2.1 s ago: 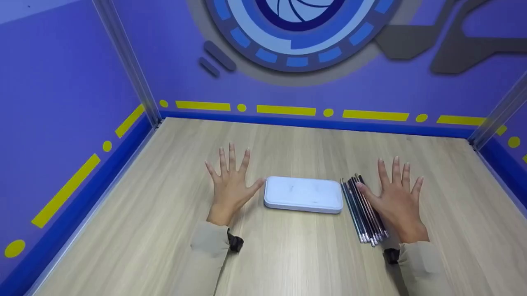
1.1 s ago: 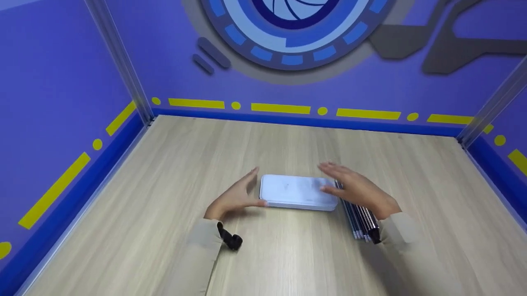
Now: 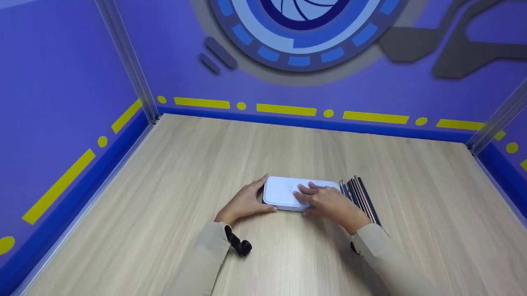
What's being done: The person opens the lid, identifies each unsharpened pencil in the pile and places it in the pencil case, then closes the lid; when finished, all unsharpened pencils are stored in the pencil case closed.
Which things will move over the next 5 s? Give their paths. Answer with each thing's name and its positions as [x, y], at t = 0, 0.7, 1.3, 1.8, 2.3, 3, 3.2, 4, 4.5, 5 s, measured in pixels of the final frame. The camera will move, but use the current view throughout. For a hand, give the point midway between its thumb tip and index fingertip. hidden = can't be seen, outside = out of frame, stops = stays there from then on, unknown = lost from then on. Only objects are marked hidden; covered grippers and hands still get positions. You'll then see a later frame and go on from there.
white plastic pencil case: [301, 194] [302, 194] [302, 194] [302, 194] [303, 192] [304, 188] [304, 185] stops
right hand: [301, 207] [302, 205] [310, 194] [325, 187] [334, 177] [339, 163] [341, 157] stops

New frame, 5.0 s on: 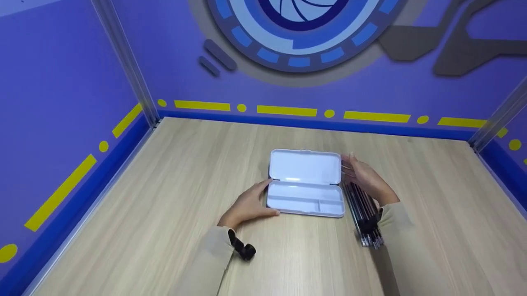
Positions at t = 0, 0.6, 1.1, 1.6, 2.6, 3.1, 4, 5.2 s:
dark purple pencil: hidden hidden [376, 208] [376, 208] [377, 207] [378, 207] [366, 193] [314, 183]
right hand: [346, 158] [360, 173] [373, 192] [378, 207] [380, 212] [379, 214] [369, 198] [322, 189]

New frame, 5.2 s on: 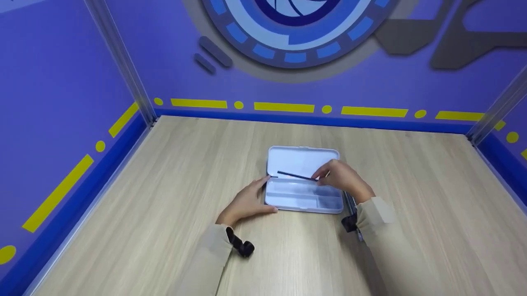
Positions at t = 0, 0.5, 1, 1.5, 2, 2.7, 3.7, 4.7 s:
dark purple pencil: [311, 179] [304, 181] [303, 186] stops
right hand: [319, 186] [312, 187] [312, 185] [325, 184] [347, 184] [369, 195] [372, 204] [372, 197]

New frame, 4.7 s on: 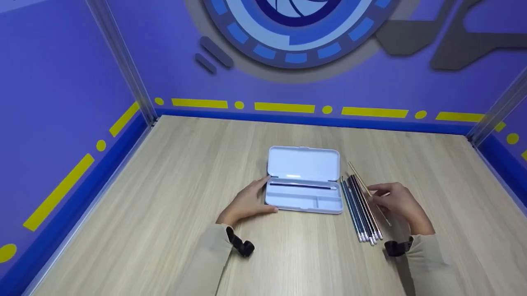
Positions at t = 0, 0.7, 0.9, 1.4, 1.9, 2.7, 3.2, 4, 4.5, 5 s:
yellow pencil: [370, 194] [345, 178] [337, 178] [314, 180] [305, 183] [302, 190] stops
right hand: [372, 197] [352, 185] [343, 184] [320, 186] [312, 189] [310, 189] [319, 187] [348, 187] [361, 190] [364, 198]

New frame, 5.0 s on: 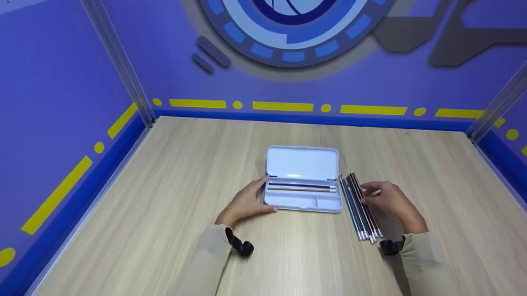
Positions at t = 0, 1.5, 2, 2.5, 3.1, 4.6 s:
red pencil: [368, 205] [372, 202] [369, 192] [356, 175] [329, 175] [303, 185]
right hand: [363, 196] [371, 201] [367, 192] [361, 180] [333, 179] [308, 189]

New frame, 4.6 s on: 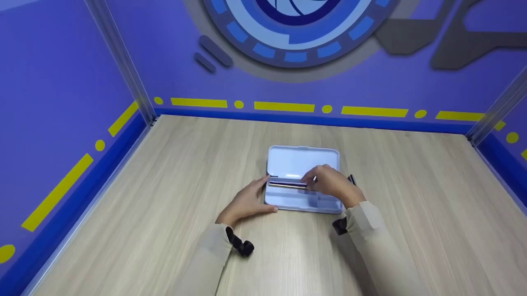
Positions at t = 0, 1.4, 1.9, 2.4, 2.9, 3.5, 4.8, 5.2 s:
black pencil: hidden [364, 207] [364, 207] [365, 203] [367, 203] [367, 201] [342, 177] [325, 177]
right hand: [309, 189] [358, 191] [365, 202] [366, 202] [366, 203] [367, 202] [346, 183] [329, 181]

